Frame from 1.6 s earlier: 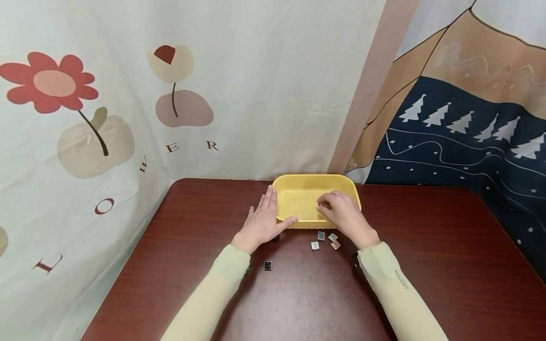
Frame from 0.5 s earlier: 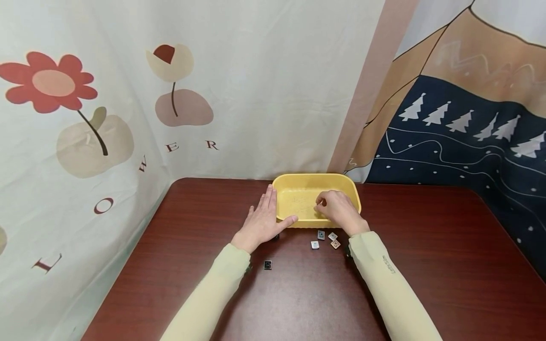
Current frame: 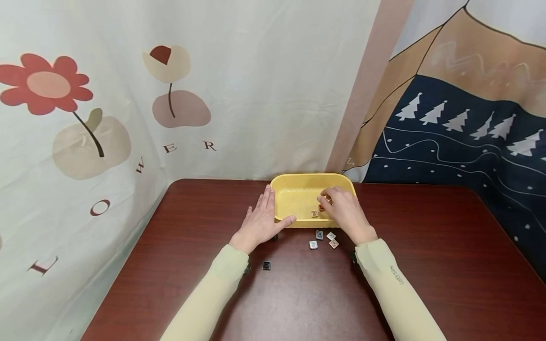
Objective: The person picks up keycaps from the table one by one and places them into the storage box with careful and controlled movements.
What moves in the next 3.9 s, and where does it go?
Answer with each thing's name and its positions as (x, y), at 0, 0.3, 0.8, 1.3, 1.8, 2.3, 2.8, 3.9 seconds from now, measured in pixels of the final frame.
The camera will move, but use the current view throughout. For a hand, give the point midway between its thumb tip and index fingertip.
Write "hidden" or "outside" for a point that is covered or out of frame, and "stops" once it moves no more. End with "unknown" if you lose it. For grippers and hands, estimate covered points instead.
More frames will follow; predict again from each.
right hand: (313, 199) (319, 200) (328, 216) (330, 234) (325, 243) (321, 248) (322, 251) (328, 252)

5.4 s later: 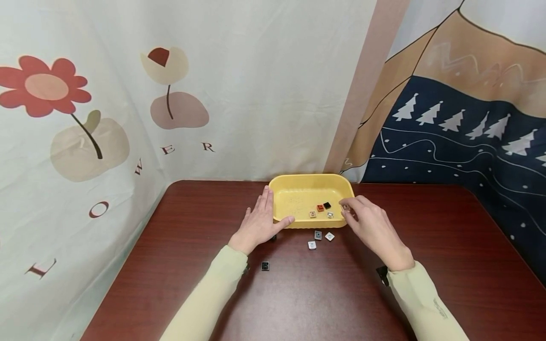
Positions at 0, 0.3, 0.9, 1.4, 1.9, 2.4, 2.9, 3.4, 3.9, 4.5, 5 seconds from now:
peach keycap: (346, 207) (339, 202) hidden hidden (335, 212) stops
right hand: (335, 208) (329, 202) (327, 207) (326, 209) (325, 187) (334, 195) (334, 204) (334, 205) unknown

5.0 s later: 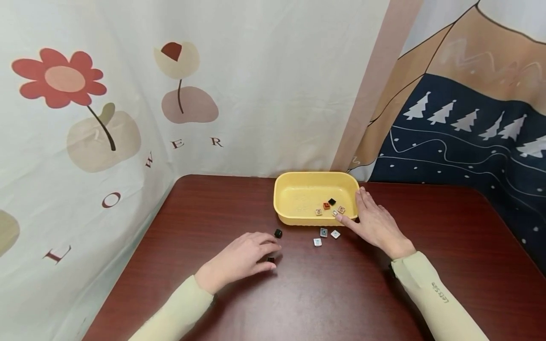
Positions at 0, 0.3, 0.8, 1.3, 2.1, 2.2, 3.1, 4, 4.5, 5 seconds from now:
left hand: (270, 260) (269, 266) (268, 268) (264, 265) (285, 232) (288, 227) (300, 201) (297, 205) (298, 205) (305, 198)

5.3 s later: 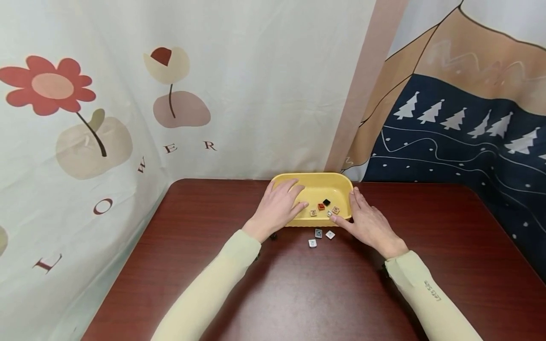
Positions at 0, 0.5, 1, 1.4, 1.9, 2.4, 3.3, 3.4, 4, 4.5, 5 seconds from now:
left hand: (298, 196) (291, 202) (277, 212) (270, 223) (270, 244) (269, 246) (262, 247) (262, 247) (262, 244) (267, 239) (274, 229)

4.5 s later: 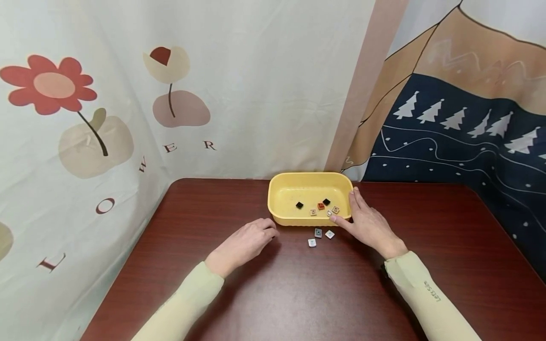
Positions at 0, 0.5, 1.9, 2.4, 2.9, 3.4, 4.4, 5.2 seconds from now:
left hand: (267, 238) (274, 228) (286, 206) (289, 202) (286, 206) (286, 205) (293, 199) (303, 224)

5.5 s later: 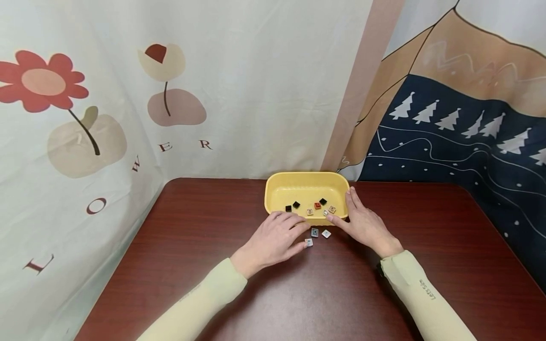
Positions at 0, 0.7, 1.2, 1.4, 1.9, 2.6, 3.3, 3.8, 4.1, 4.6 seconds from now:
white keycap: (309, 242) hidden hidden hidden hidden hidden hidden hidden hidden (305, 210)
left hand: (302, 236) (308, 253) (310, 252) (303, 250) (300, 249) (298, 250) (300, 247) (303, 233) (301, 223) (299, 210)

